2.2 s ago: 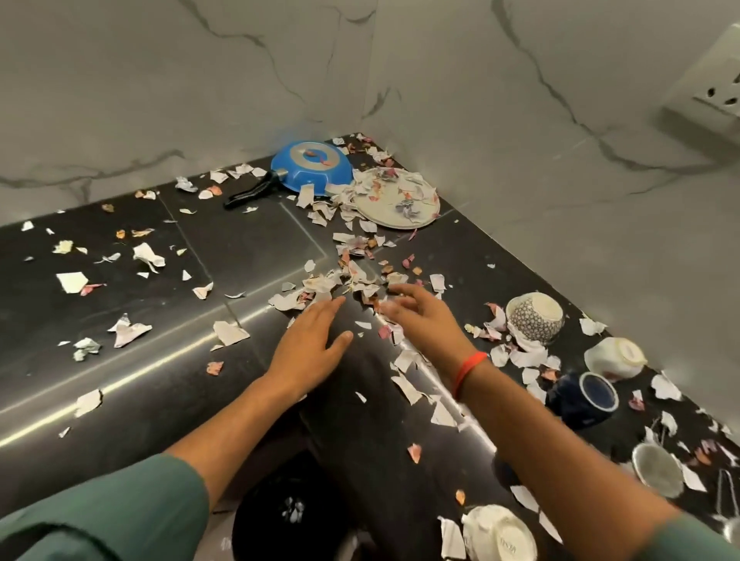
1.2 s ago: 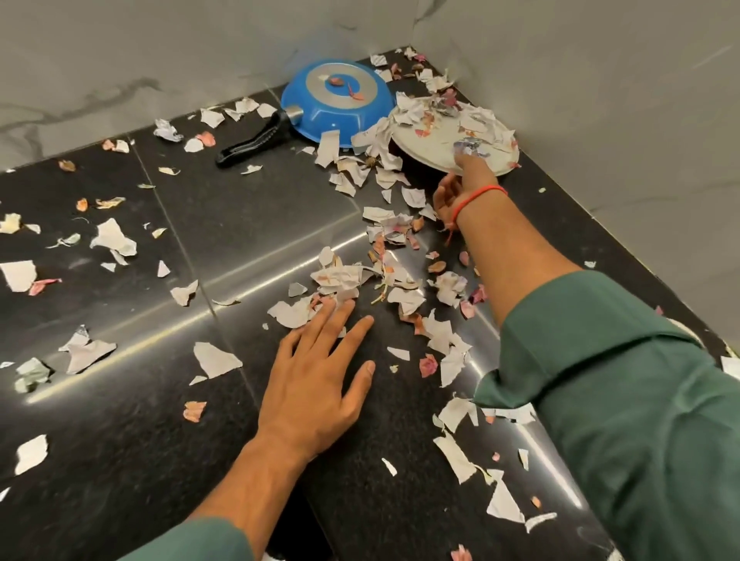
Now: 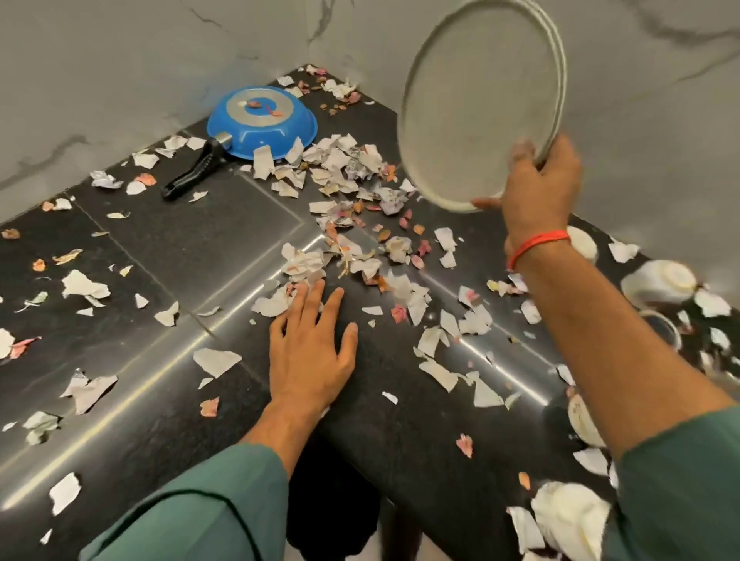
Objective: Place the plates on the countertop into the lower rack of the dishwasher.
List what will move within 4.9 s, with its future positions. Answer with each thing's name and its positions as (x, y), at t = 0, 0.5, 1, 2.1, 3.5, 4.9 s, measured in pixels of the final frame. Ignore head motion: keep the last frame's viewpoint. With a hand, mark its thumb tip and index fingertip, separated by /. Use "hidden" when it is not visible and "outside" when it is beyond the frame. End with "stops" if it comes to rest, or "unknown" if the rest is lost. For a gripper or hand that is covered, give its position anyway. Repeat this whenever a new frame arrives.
white round plate: (482, 104) (553, 417) outside hidden outside outside
left hand: (352, 323)/(336, 287) (336, 335)/(336, 311) outside unknown
right hand: (526, 138)/(515, 139) (629, 463)/(620, 426) outside unknown

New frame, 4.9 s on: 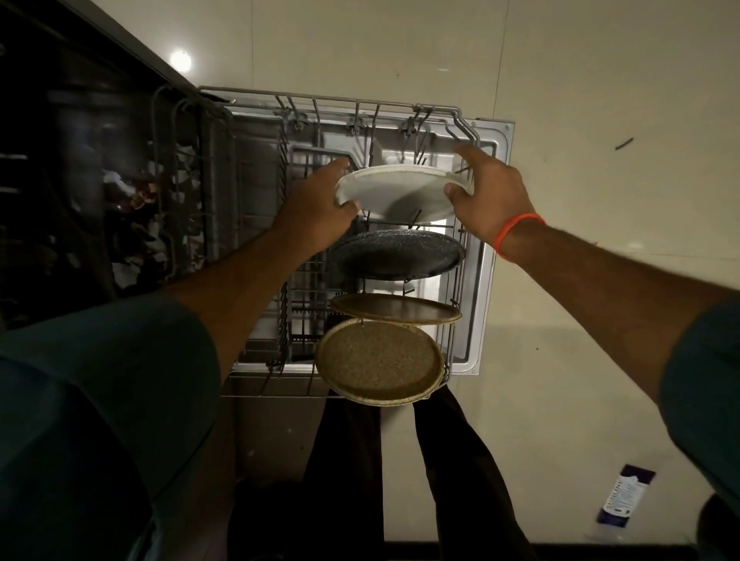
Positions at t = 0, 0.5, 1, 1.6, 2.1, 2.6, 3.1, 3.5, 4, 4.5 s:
left hand: (357, 205)/(346, 157) (369, 265)/(335, 206) outside/(255, 436) unknown
right hand: (449, 187)/(454, 147) (405, 262)/(426, 206) (419, 510)/(454, 368) unknown

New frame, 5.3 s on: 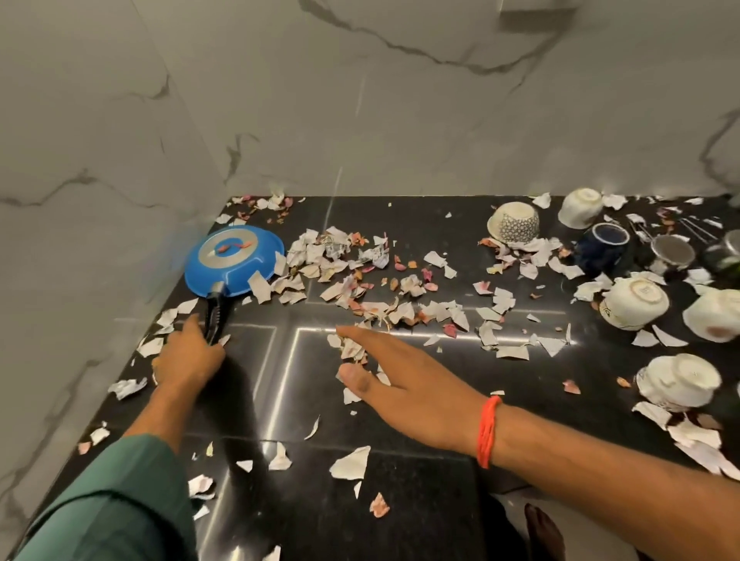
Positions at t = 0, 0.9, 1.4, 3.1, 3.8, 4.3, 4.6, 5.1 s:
blue frying pan: (234, 260) (268, 224) (301, 290) hidden hidden hidden outside outside
left hand: (220, 349)/(200, 324) (220, 350)/(215, 348) (225, 426)/(231, 428) unknown
right hand: (344, 363)/(339, 322) (338, 376)/(327, 331) (351, 477)/(333, 438) unknown

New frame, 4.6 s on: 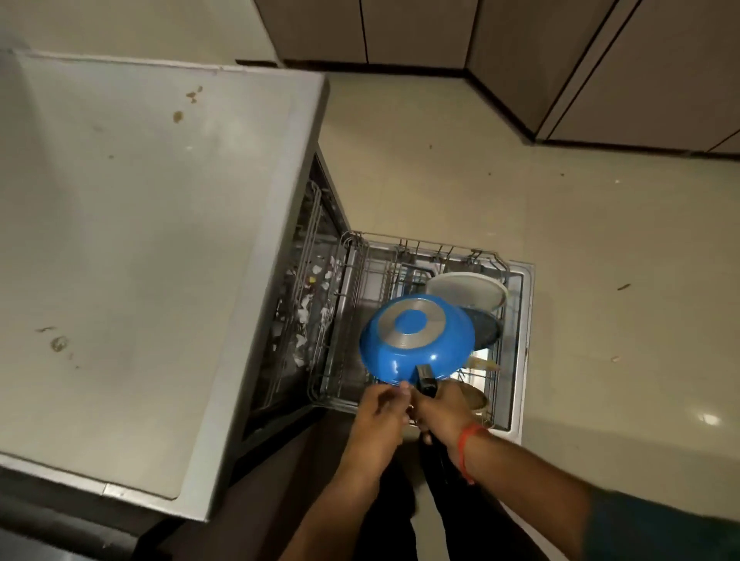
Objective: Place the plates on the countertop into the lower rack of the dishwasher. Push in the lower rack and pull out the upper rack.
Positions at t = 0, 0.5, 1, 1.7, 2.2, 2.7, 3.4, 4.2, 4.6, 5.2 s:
blue frying pan: (416, 340) (408, 314) (390, 296) (392, 303) stops
left hand: (408, 389)/(408, 393) (375, 343)/(386, 355) (375, 343)/(382, 354) (359, 360)/(367, 366) (368, 347)/(374, 353) (379, 360)/(383, 361) (390, 376)/(390, 375) (511, 405)/(510, 407) (507, 394)/(511, 404) (498, 401)/(514, 402)
right hand: (401, 383)/(404, 401) (397, 335)/(395, 344) (382, 319)/(385, 332) (371, 340)/(374, 344) (379, 347)/(376, 347) (390, 359)/(388, 364) (441, 394)/(439, 388) (570, 409)/(562, 398) (526, 379)/(520, 372) (525, 337)/(521, 336)

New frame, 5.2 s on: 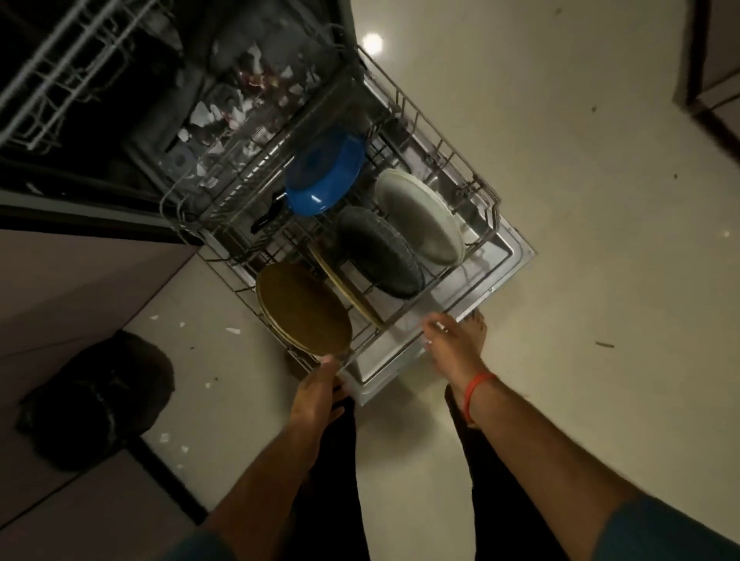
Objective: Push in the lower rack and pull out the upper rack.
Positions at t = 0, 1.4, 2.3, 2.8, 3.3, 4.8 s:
lower dishwasher rack: (335, 214) (335, 214) (334, 214) (288, 167) (236, 111) (215, 88)
left hand: (331, 360)/(350, 373) (358, 336)/(380, 339) (310, 367)/(355, 354) (256, 318)/(312, 300) (190, 241)/(253, 239) (106, 140)/(172, 127)
right hand: (423, 318)/(424, 313) (422, 272)/(425, 292) (484, 182)/(488, 218) (435, 119)/(436, 165) (355, 44)/(370, 94) outside/(262, 9)

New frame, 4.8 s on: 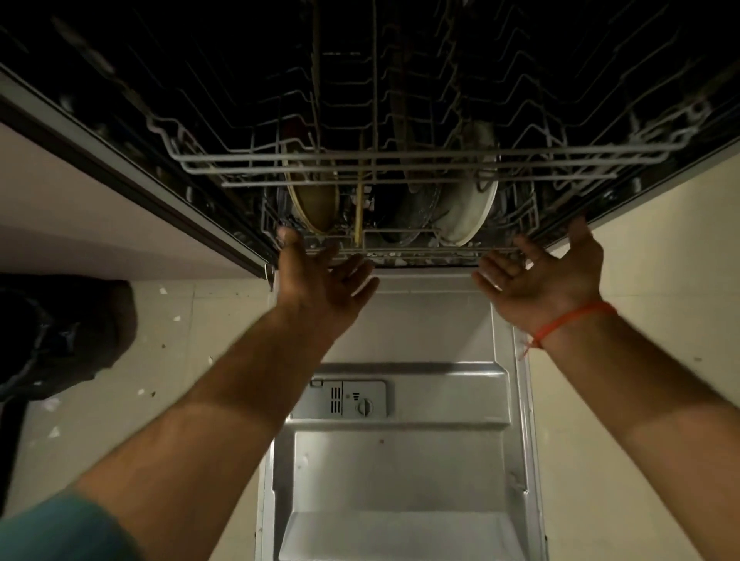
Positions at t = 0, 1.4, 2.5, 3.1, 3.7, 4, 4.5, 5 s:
upper dishwasher rack: (416, 110) (414, 193) (431, 331) (435, 405) (440, 397) stops
left hand: (291, 225)/(348, 242) (348, 357)/(332, 270) outside/(351, 543) outside outside outside unknown
right hand: (568, 217)/(508, 231) (523, 364)/(526, 283) outside/(566, 548) outside outside outside unknown

